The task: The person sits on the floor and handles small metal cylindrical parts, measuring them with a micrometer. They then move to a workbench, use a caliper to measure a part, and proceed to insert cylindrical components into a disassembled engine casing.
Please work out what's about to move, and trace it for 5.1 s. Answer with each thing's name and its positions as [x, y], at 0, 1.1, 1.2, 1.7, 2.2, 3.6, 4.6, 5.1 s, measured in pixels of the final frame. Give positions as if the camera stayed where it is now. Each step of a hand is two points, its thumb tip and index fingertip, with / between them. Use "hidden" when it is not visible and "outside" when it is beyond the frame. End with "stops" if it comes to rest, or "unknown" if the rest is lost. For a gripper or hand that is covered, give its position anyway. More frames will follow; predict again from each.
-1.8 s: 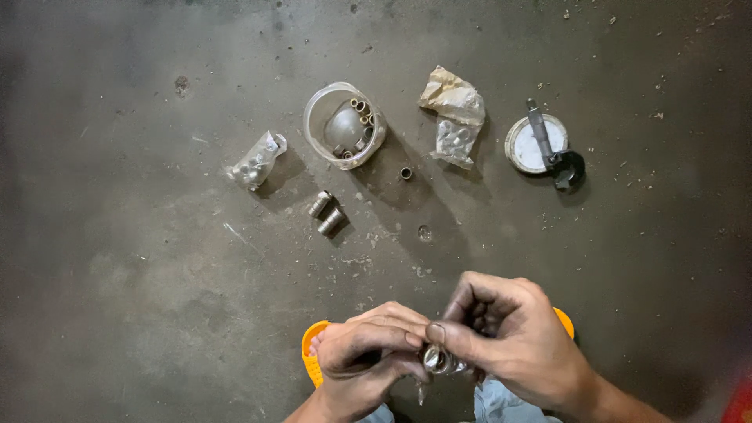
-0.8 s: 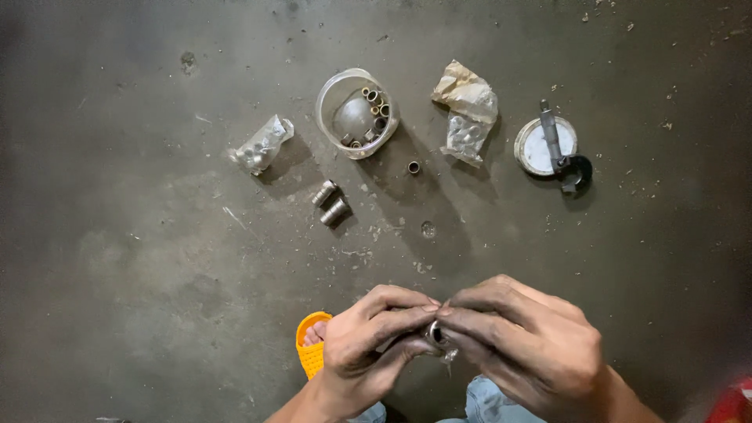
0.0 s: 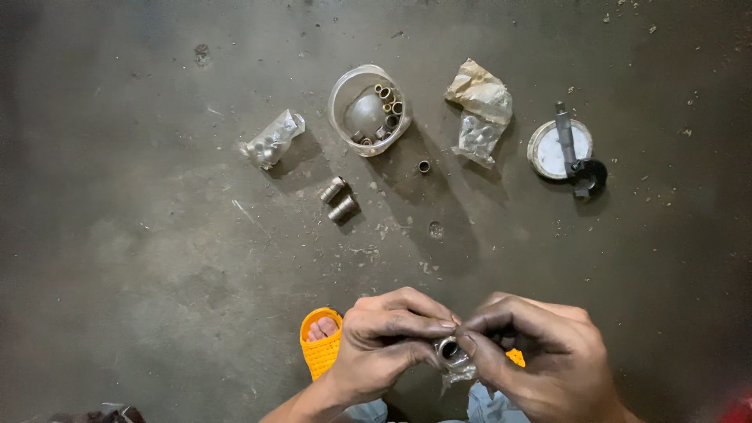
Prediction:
metal sleeve in clear plastic wrap: [452, 352] [450, 357] [450, 357] [450, 359] [455, 352] [450, 342] [442, 326] [451, 338]
left hand: [442, 355]/[445, 335] [440, 352]/[449, 339] [441, 351]/[451, 340] [441, 351]/[453, 341] [442, 348]/[455, 332] [439, 345]/[454, 324] [443, 341]/[427, 311] [455, 356]/[438, 334]
right hand: [461, 347]/[468, 345] [466, 361]/[470, 357] [468, 359]/[476, 360] [470, 364]/[481, 365] [466, 351]/[476, 346] [466, 342]/[470, 346] [463, 339]/[461, 333] [465, 334]/[464, 336]

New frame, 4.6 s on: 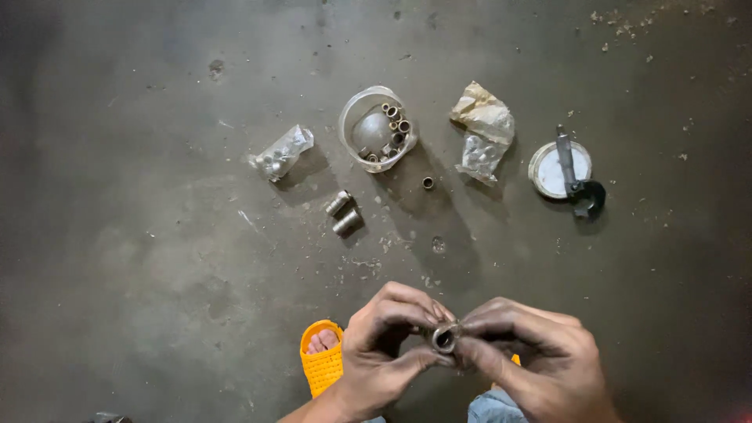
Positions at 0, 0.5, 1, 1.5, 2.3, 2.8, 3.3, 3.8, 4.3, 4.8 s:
metal sleeve in clear plastic wrap: [445, 340] [453, 352] [448, 349] [443, 310] [318, 186] [303, 182] stops
clear plastic jar of bushings: [377, 129] [377, 129] [377, 129] [377, 129] [377, 129] [377, 129] [377, 129] [400, 168] [448, 209] [454, 211]
left hand: [446, 355]/[431, 325] [458, 370]/[441, 348] [451, 367]/[430, 342] [449, 327]/[449, 297] [314, 194]/[309, 176] [390, 172]/[336, 102] [372, 185]/[323, 104] [393, 208]/[385, 139] [420, 256]/[444, 185] [421, 253]/[464, 183]
right hand: [465, 354]/[463, 347] [468, 348]/[466, 351] [464, 350]/[458, 343] [463, 321]/[458, 313] [445, 299]/[442, 291] [437, 212]/[439, 196] [405, 218]/[405, 200] [462, 241]/[456, 232] [420, 193]/[418, 164] [438, 211]/[444, 188]

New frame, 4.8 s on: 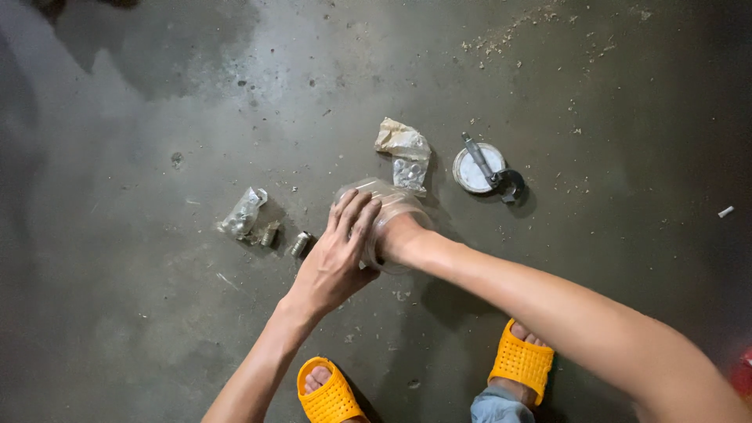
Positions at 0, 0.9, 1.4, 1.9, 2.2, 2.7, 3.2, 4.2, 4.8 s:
clear plastic jar of bushings: [382, 223] [373, 229] [364, 228] [350, 217] [359, 222] [360, 224] [357, 225] [325, 173] [325, 173]
small metal bushing: hidden hidden hidden hidden hidden [446, 222] [439, 232] [399, 233] [388, 245]
small metal bushing: hidden hidden hidden hidden hidden [455, 234] [446, 244] [404, 243] hidden
small metal bushing: hidden hidden hidden hidden hidden [462, 225] [454, 235] [411, 235] [401, 245]
left hand: [375, 268]/[380, 198] [368, 270]/[384, 211] [358, 266]/[374, 210] [344, 259]/[333, 199] [350, 269]/[349, 203] [351, 272]/[345, 204] [350, 274]/[340, 205] [361, 248]/[351, 235] [391, 258]/[391, 240]
right hand: [395, 231]/[395, 210] [380, 245]/[382, 234] [381, 256]/[383, 250] [426, 222]/[424, 240] [406, 235]/[396, 235] [491, 185]/[431, 205] [488, 193]/[420, 207] [429, 207]/[392, 215] [414, 218]/[378, 227]

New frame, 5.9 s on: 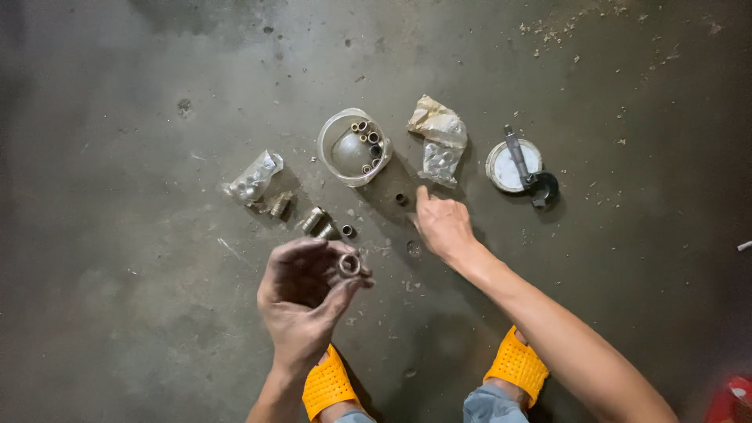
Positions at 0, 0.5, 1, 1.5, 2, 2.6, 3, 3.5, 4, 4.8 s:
micrometer with black frame: [526, 176] [526, 176] [532, 179] [599, 195] [407, 280] [415, 265] [415, 266] [406, 266] stops
small metal bushing: [349, 264] [365, 243] [366, 240] [378, 243] [392, 264] [410, 292] [396, 276] [405, 282] [414, 287] [414, 290]
left hand: [355, 289]/[321, 241] [366, 256]/[362, 229] [370, 255]/[368, 232] [384, 259]/[382, 231] [403, 303]/[402, 269] [419, 314]/[407, 281] [405, 298]/[399, 272] [408, 297]/[405, 266] [420, 306]/[411, 265] [421, 310]/[409, 265]
right hand: [420, 213]/[428, 196] [498, 197]/[497, 189] [543, 190]/[544, 167] [640, 188]/[597, 174] [441, 259]/[388, 231] [412, 264]/[403, 215] [413, 251]/[387, 228] [427, 229]/[385, 230] stops

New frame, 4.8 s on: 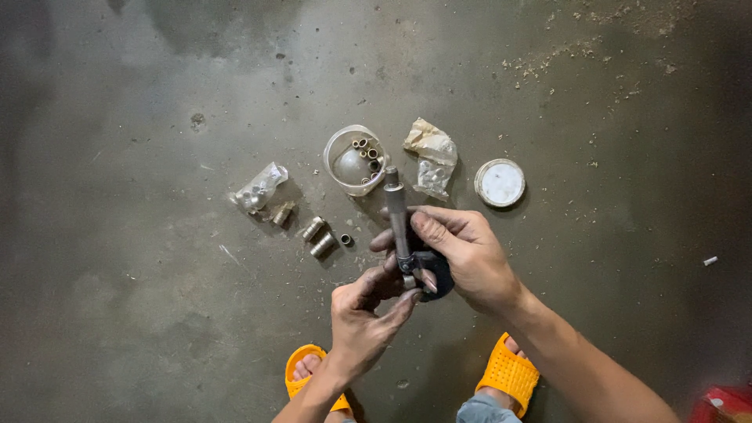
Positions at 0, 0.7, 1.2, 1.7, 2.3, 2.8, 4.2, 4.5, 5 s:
micrometer with black frame: [405, 251] [410, 250] [410, 249] [414, 250] [446, 236] [441, 282] [431, 308] [438, 314] [441, 315]
small metal bushing: [409, 282] [412, 281] [411, 281] [414, 282] [370, 300] [385, 318] [401, 322] [406, 324] [409, 326]
left hand: [415, 301]/[405, 258] [419, 303]/[408, 262] [418, 301]/[409, 259] [420, 302]/[408, 267] [367, 312]/[377, 285] [399, 337]/[390, 302] [416, 341]/[393, 298] [403, 336]/[400, 307] [406, 339]/[407, 308]
right hand: [420, 221]/[389, 218] [429, 207]/[391, 207] [438, 202]/[394, 206] [424, 219]/[406, 215] [458, 207]/[433, 198] [429, 296]/[424, 277] [424, 330]/[417, 317] [437, 335]/[426, 317] [437, 331]/[424, 320]

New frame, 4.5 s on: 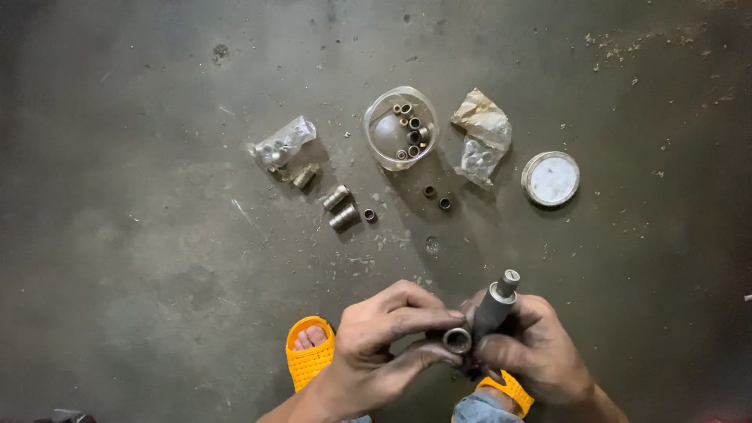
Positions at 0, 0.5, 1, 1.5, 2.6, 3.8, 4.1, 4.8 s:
micrometer with black frame: [485, 327] [486, 328] [487, 331] [488, 331] [491, 332] [500, 262] [480, 264] [468, 258]
small metal bushing: [457, 341] [460, 343] [462, 347] [462, 349] [466, 359] [416, 259] [433, 281] [451, 283]
left hand: [450, 353]/[455, 322] [452, 355]/[462, 323] [454, 361]/[460, 328] [451, 359]/[457, 331] [462, 376]/[449, 349] [418, 272]/[423, 238] [425, 282]/[431, 261] [451, 302]/[453, 260]
right hand: [482, 352]/[468, 326] [481, 346]/[464, 329] [482, 353]/[472, 339] [481, 352]/[469, 330] [482, 354]/[469, 349] [512, 266]/[494, 218] [515, 255]/[465, 208] [494, 233]/[452, 224]

